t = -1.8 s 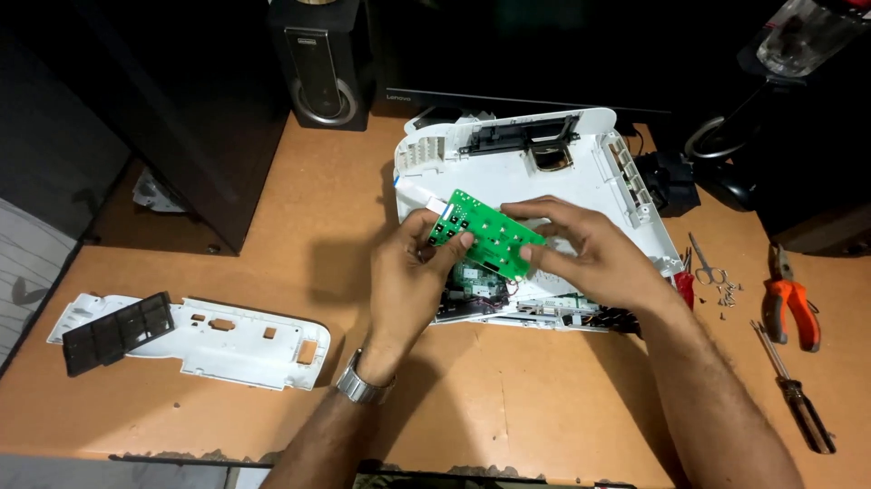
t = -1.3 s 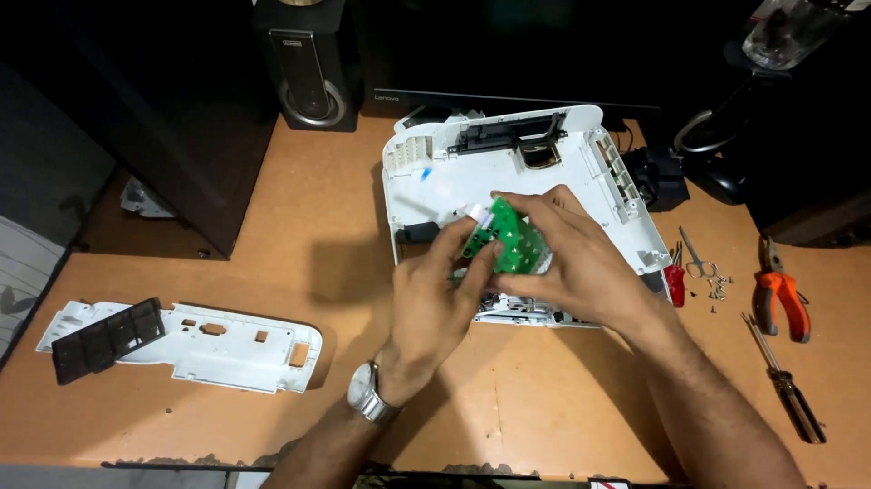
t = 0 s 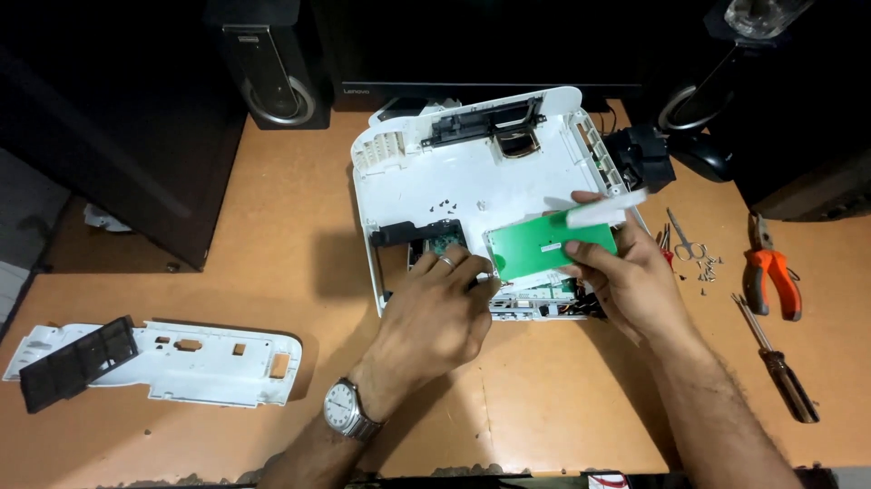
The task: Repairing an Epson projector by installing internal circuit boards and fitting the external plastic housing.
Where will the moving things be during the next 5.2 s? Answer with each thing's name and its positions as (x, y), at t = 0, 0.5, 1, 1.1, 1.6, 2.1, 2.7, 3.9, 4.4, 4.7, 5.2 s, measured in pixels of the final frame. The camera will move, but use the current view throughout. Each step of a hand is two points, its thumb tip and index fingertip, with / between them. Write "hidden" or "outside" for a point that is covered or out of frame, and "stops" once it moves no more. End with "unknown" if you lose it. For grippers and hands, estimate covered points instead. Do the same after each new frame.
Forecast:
left hand: (481, 307)/(490, 295) (485, 310)/(491, 298) (490, 307)/(488, 302) (491, 310)/(486, 307) (491, 305)/(482, 299) (488, 310)/(488, 293) (486, 307)/(480, 297) (500, 304)/(508, 262) (496, 310)/(503, 272) (451, 249)/(453, 231) (384, 208)/(354, 180)
right hand: (568, 248)/(576, 195) (568, 243)/(587, 195) (564, 251)/(598, 195) (577, 245)/(598, 188) (565, 246)/(577, 196) (588, 230)/(631, 156) (538, 279)/(509, 253) (654, 221)/(620, 221) (645, 247)/(632, 217) (653, 223)/(648, 207) (642, 233)/(640, 221)

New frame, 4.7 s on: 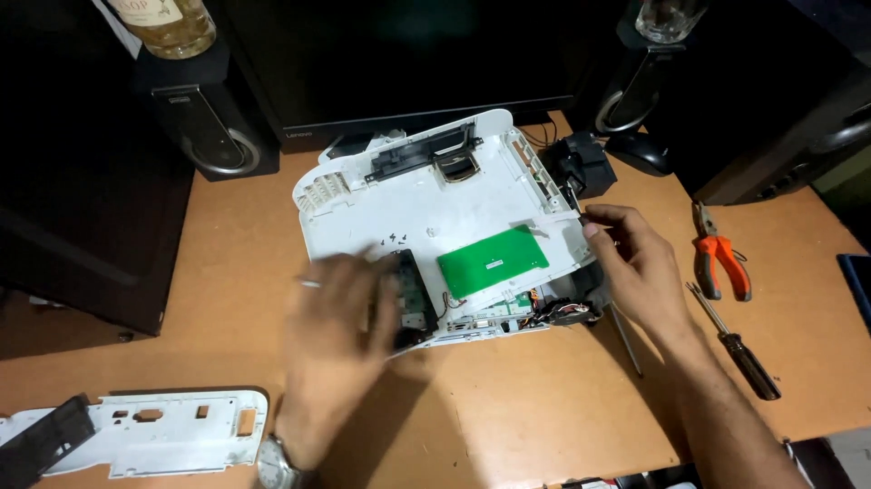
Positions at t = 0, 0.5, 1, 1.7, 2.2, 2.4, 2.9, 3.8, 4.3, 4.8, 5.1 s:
left hand: (391, 284)/(394, 265) (325, 251)/(296, 225) (365, 278)/(361, 260) (437, 338)/(436, 323) (431, 331)/(437, 324) (434, 336)/(437, 328) (437, 338)/(444, 329) (446, 331)/(440, 331) (442, 322)/(438, 328) (447, 332)/(441, 328) (451, 334)/(441, 331)
right hand: (591, 229)/(587, 213) (586, 238)/(585, 226) (602, 232)/(606, 215) (475, 326)/(460, 304) (468, 320)/(463, 316) (470, 320)/(463, 317) (467, 318)/(465, 318) (465, 326)/(465, 315) (468, 327)/(466, 317) (465, 327)/(467, 320) (521, 310)/(513, 300)

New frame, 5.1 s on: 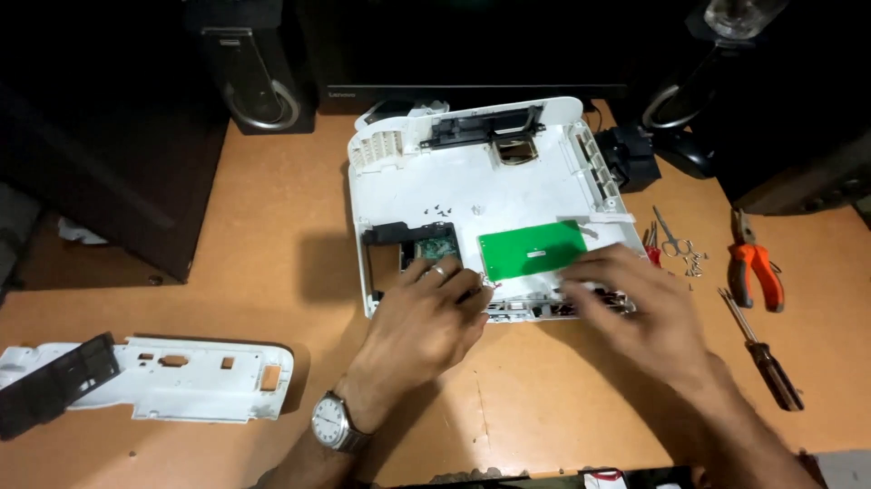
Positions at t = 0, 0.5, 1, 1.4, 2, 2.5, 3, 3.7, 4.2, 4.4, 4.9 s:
yellow-handled screwdriver: (644, 322) (644, 322) (654, 308) (701, 245) (737, 70) (685, 63) (693, 79) (728, 100) (732, 101) (734, 101) (729, 119)
small black screw: hidden hidden hidden hidden hidden hidden (490, 204) (505, 177) stops
left hand: (492, 312)/(477, 309) (503, 330)/(500, 275) (509, 320)/(500, 272) (443, 238)/(440, 235) (411, 214)/(414, 219) (395, 215)/(408, 213) (482, 198)/(487, 203) (496, 175)/(501, 183) stops
right hand: (565, 296)/(558, 285) (725, 303)/(719, 308) (637, 310)/(647, 318) (698, 312)/(693, 302) (641, 137)/(656, 119) (599, 129)/(626, 128) (591, 145)/(607, 128) (605, 147)/(616, 135) (607, 149)/(620, 137) (611, 148)/(622, 138) (596, 162)/(599, 151)

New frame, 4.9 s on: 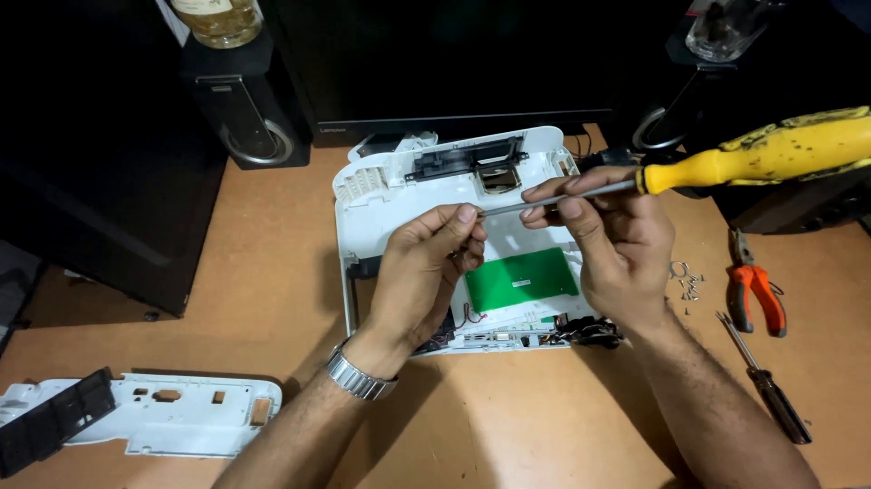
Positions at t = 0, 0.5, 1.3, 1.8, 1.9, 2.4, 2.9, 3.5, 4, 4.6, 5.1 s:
yellow-handled screwdriver: (680, 174) (686, 140) (570, 175) (567, 176) (568, 176) (563, 176) (567, 188) (559, 194) (550, 190) (548, 195) (555, 196)
small black screw: (480, 215) (509, 235) (522, 272) (519, 271) (520, 271) (519, 274) (520, 274) hidden hidden hidden hidden
left hand: (471, 213)/(482, 221) (472, 203)/(516, 214) (500, 272)/(525, 252) (505, 270)/(524, 250) (507, 270)/(524, 250) (507, 271)/(524, 251) (504, 272)/(522, 265) (520, 267)/(529, 263) (515, 265)/(516, 271) stops
right hand: (568, 203)/(571, 192) (572, 204)/(575, 186) (538, 242)/(539, 221) (536, 242)/(537, 218) (536, 243)/(536, 221) (535, 244)/(539, 225) (531, 247)/(535, 230) (523, 241)/(535, 235) (521, 238)/(517, 239) (519, 248)/(531, 239) (527, 244)/(529, 239)

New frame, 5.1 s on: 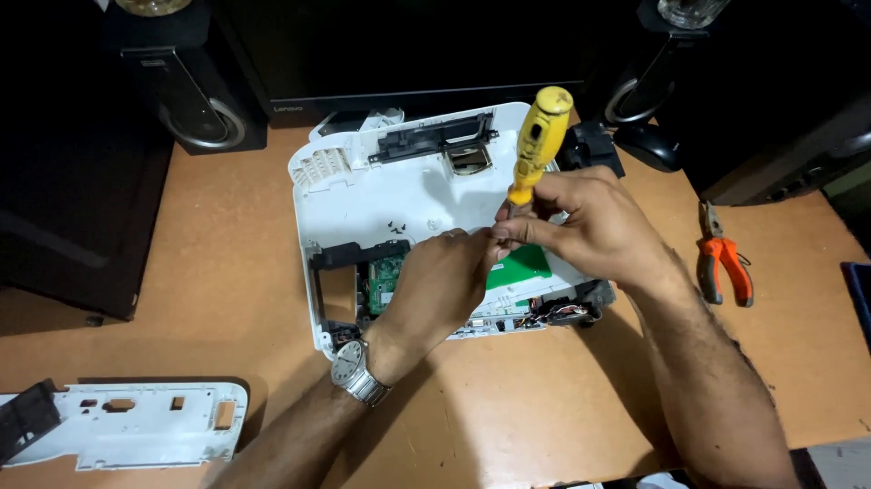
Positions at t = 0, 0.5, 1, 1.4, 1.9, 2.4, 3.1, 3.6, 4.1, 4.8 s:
yellow-handled screwdriver: (528, 174) (525, 172) (533, 176) (550, 131) (628, 98) (634, 108) (674, 125) (673, 120) (679, 113) (684, 117)
small black screw: hidden hidden hidden hidden hidden (407, 195) (474, 199) (479, 204) stops
left hand: (492, 242)/(489, 255) (486, 246)/(489, 256) (485, 246)/(491, 252) (452, 238)/(469, 234) (370, 225)/(390, 227) (406, 203)/(412, 200) (469, 213)/(476, 196) stops
right hand: (500, 225)/(502, 220) (495, 229)/(500, 217) (504, 231)/(509, 229) (503, 212)/(507, 204) (547, 166)/(548, 159) (541, 165)/(535, 158) (570, 157)/(560, 149) (571, 159)/(558, 152) (579, 153)/(566, 145) (575, 157)/(563, 147)

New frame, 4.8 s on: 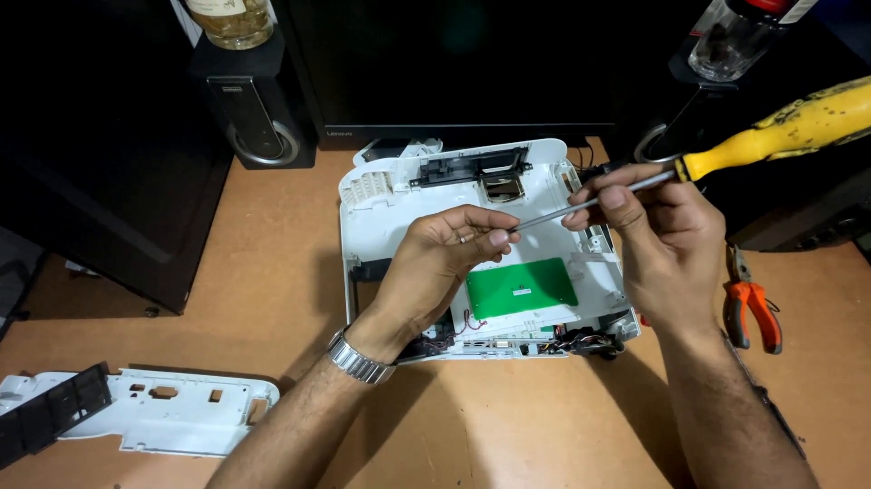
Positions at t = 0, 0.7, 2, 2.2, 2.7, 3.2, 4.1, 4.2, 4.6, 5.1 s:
yellow-handled screwdriver: (708, 162) (702, 162) (550, 198) (547, 197) (533, 205) (514, 209) (504, 199) (509, 196) (495, 197) (503, 195)
small black screw: (513, 230) (515, 237) (465, 273) stops
left hand: (507, 240)/(514, 223) (514, 245)/(522, 229) (458, 265)/(476, 258) (460, 266)/(476, 257) (461, 272)/(479, 256) (463, 275)/(477, 263) (465, 272)/(481, 266) (460, 270)/(479, 264) (409, 233)/(429, 230) (425, 244)/(432, 249)
right hand: (606, 191)/(594, 181) (601, 194)/(600, 194) (495, 242)/(498, 234) (493, 242)/(496, 234) (486, 244)/(486, 235) (477, 248)/(485, 247) (478, 241)/(478, 237) (480, 242)/(489, 238) (475, 244)/(470, 241) (474, 243)/(477, 240)

